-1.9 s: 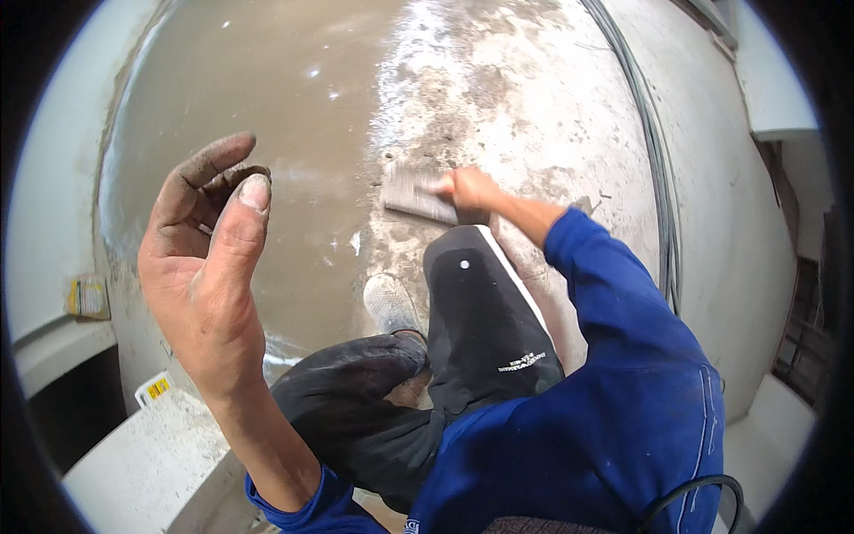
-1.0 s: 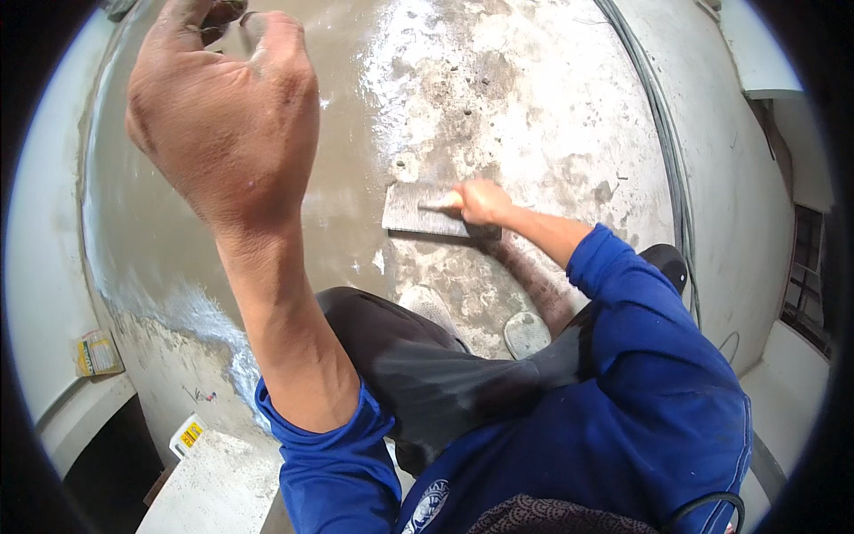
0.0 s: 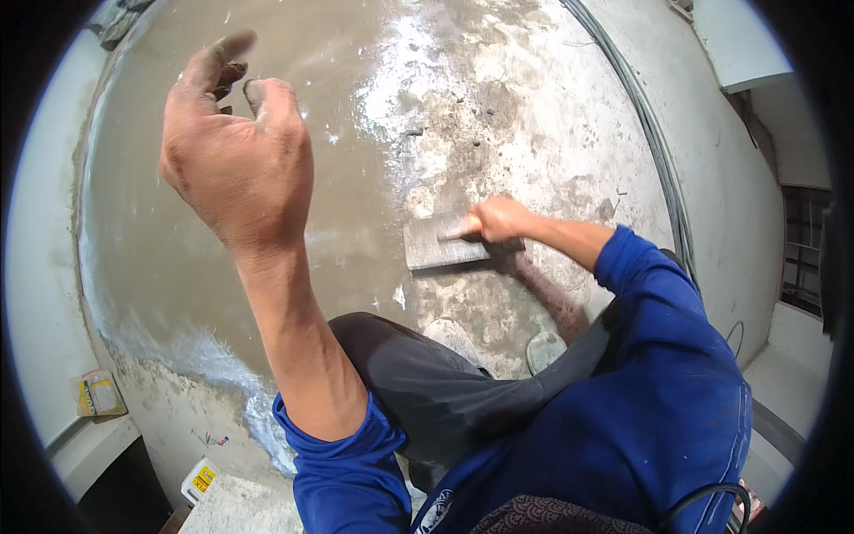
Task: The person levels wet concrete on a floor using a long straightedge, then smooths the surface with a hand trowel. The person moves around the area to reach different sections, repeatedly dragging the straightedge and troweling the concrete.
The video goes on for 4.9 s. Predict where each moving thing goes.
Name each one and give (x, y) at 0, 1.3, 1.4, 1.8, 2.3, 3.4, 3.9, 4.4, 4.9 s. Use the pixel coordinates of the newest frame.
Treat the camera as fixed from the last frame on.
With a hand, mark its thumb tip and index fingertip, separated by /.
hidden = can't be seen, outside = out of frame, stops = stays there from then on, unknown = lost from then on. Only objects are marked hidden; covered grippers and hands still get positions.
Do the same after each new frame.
steel hand trowel with orange handle: (454, 239) (517, 68) (524, 74) (464, 198) (472, 147) (474, 101) (454, 110) (478, 100) (490, 81)
left hand: (258, 84)/(248, 40) (304, 80)/(299, 50) (310, 78)/(305, 50) (296, 99)/(291, 75) (290, 97)/(288, 71) (273, 111)/(271, 84) (288, 102)/(285, 73) (210, 271)/(186, 245) (289, 403)/(251, 392)
right hand: (479, 226)/(475, 222) (534, 68)/(537, 63) (543, 75)/(544, 68) (481, 199)/(480, 193) (487, 149)/(487, 145) (489, 102)/(471, 86) (469, 105)/(466, 102) (504, 105)/(496, 100) (485, 74)/(478, 62)

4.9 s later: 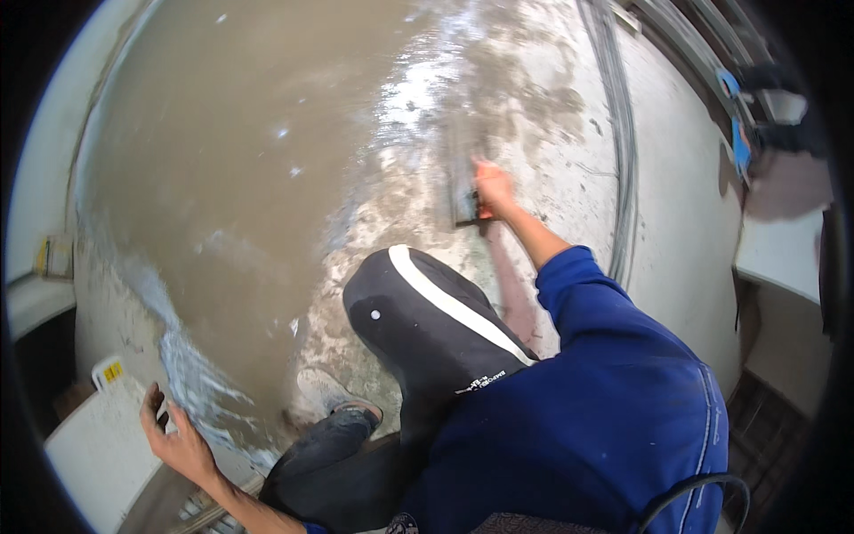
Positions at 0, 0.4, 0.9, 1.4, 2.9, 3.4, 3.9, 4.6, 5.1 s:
steel hand trowel with orange handle: (468, 174) (361, 283) (376, 257) (388, 233) (403, 223) (412, 188) (459, 144) (425, 163) (446, 121)
left hand: (168, 403)/(152, 386) (179, 446)/(166, 435) (197, 476)/(186, 467) (190, 464)/(179, 455) (86, 318)/(67, 275) (170, 126)/(160, 93) (154, 143)/(147, 119) (146, 153)/(138, 130) (168, 126)/(164, 100)
right hand: (468, 165)/(470, 148) (405, 295)/(404, 290) (393, 275)/(396, 264) (402, 257)/(401, 245) (426, 231)/(418, 219) (434, 195)/(428, 186) (482, 154)/(467, 139) (440, 167)/(441, 163) (461, 127)/(457, 120)

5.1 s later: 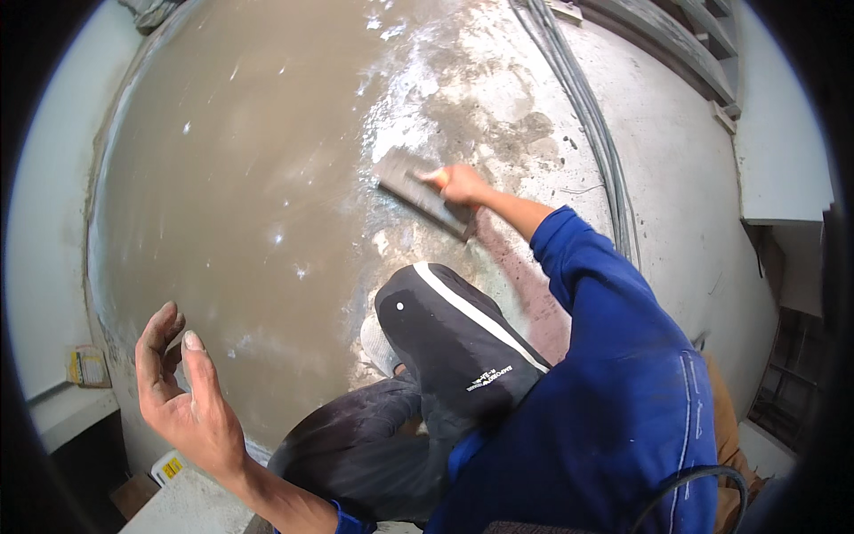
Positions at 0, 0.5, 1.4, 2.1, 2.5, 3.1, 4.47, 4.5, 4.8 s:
steel hand trowel with orange handle: (426, 187) (537, 131) (544, 70) (500, 13) (462, 31) (459, 39) (472, 135) (469, 124) (418, 117)
left hand: (186, 340)/(169, 311) (201, 257)/(188, 226) (327, 79)/(324, 70) (221, 149)/(214, 149) (191, 271)/(180, 270) (230, 301)/(219, 309) (267, 428)/(259, 432) (267, 430)/(258, 435) (217, 362)/(205, 373)
right hand: (441, 189)/(435, 181) (537, 149)/(539, 137) (551, 81)/(558, 79) (504, 21)/(509, 20) (470, 40)/(476, 44) (467, 46)/(475, 49) (500, 122)/(486, 127) (500, 115)/(487, 119) (447, 111)/(438, 114)

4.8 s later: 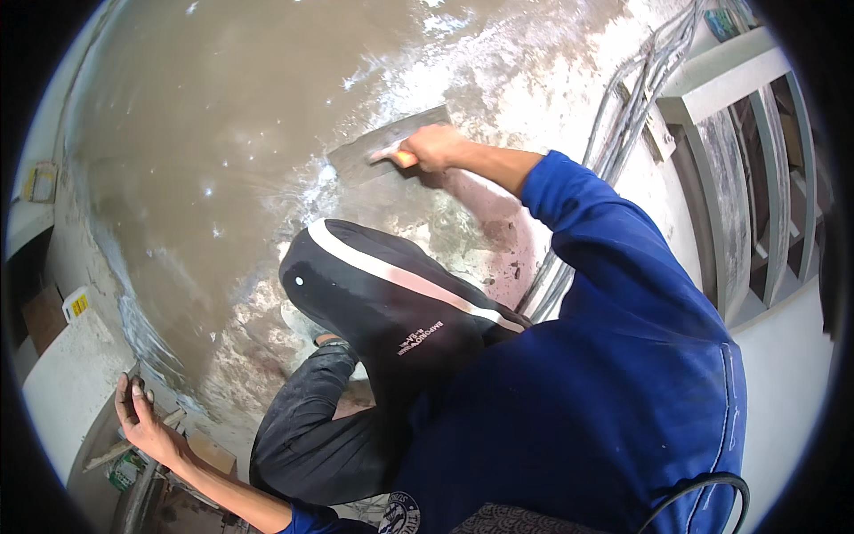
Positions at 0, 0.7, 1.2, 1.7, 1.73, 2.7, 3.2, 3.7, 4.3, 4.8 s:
steel hand trowel with orange handle: (388, 150) (460, 144) (611, 192) (620, 312) (600, 323) hidden (744, 66) outside (640, 2) (648, 4)
left hand: (131, 389)/(123, 377) (110, 302)/(101, 271) (189, 108)/(188, 88) (256, 20)/(262, 2) (274, 6)/outside outside outside (173, 95)/(162, 96) (174, 193)/(158, 188) (234, 99)/(208, 112)
right hand: (422, 163)/(413, 157) (494, 165)/(484, 158) (604, 246)/(611, 228) (607, 320)/(600, 327) (597, 325)/(593, 331) unknown

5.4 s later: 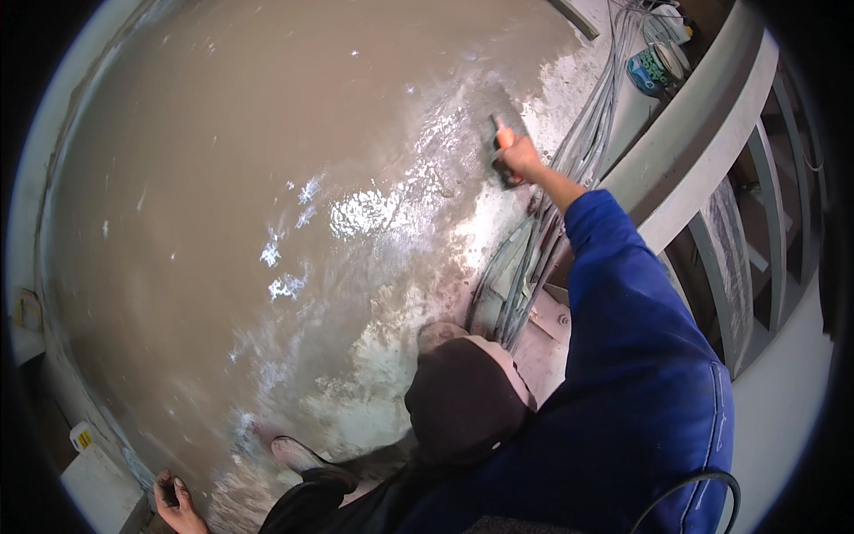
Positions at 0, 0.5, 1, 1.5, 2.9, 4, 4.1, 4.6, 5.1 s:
steel hand trowel with orange handle: (504, 133) (490, 150) (454, 193) (413, 237) (366, 357) (363, 345) (363, 359) (308, 327) (304, 312)
left hand: (178, 479)/(164, 477) (174, 481)/(167, 474) (168, 469)/(161, 461) (180, 523)/(167, 515) (214, 512)/(203, 505) (218, 516)/(206, 510) (218, 513)/(205, 508) (219, 517)/(206, 511) (214, 507)/(204, 502)
right hand: (499, 152)/(502, 149) (492, 179)/(495, 169) (455, 226)/(456, 217) (434, 268)/(429, 253) (388, 345)/(373, 337) (386, 328)/(372, 324) (381, 341)/(368, 339) (329, 318)/(318, 306) (336, 317)/(321, 303)

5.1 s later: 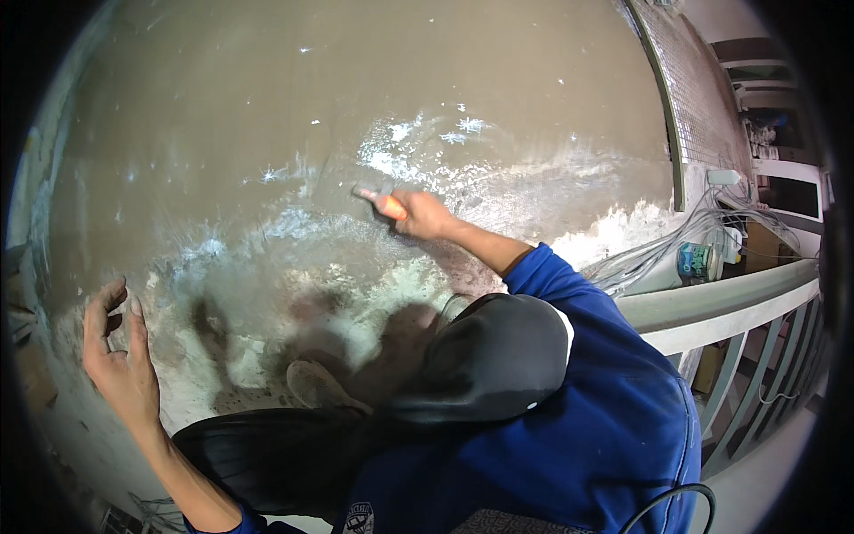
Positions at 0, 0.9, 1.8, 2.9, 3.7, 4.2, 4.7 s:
steel hand trowel with orange handle: (374, 200) (675, 37) (538, 127) (692, 88) hidden (625, 526) (701, 501)
left hand: (130, 301)/(118, 284) (135, 287)/(125, 268) (138, 314)/(127, 292) (104, 411)/(98, 414) unknown
right hand: (399, 228)/(395, 207) (678, 35)/(684, 29) (519, 161)/(523, 160) (698, 79)/(700, 74) unknown

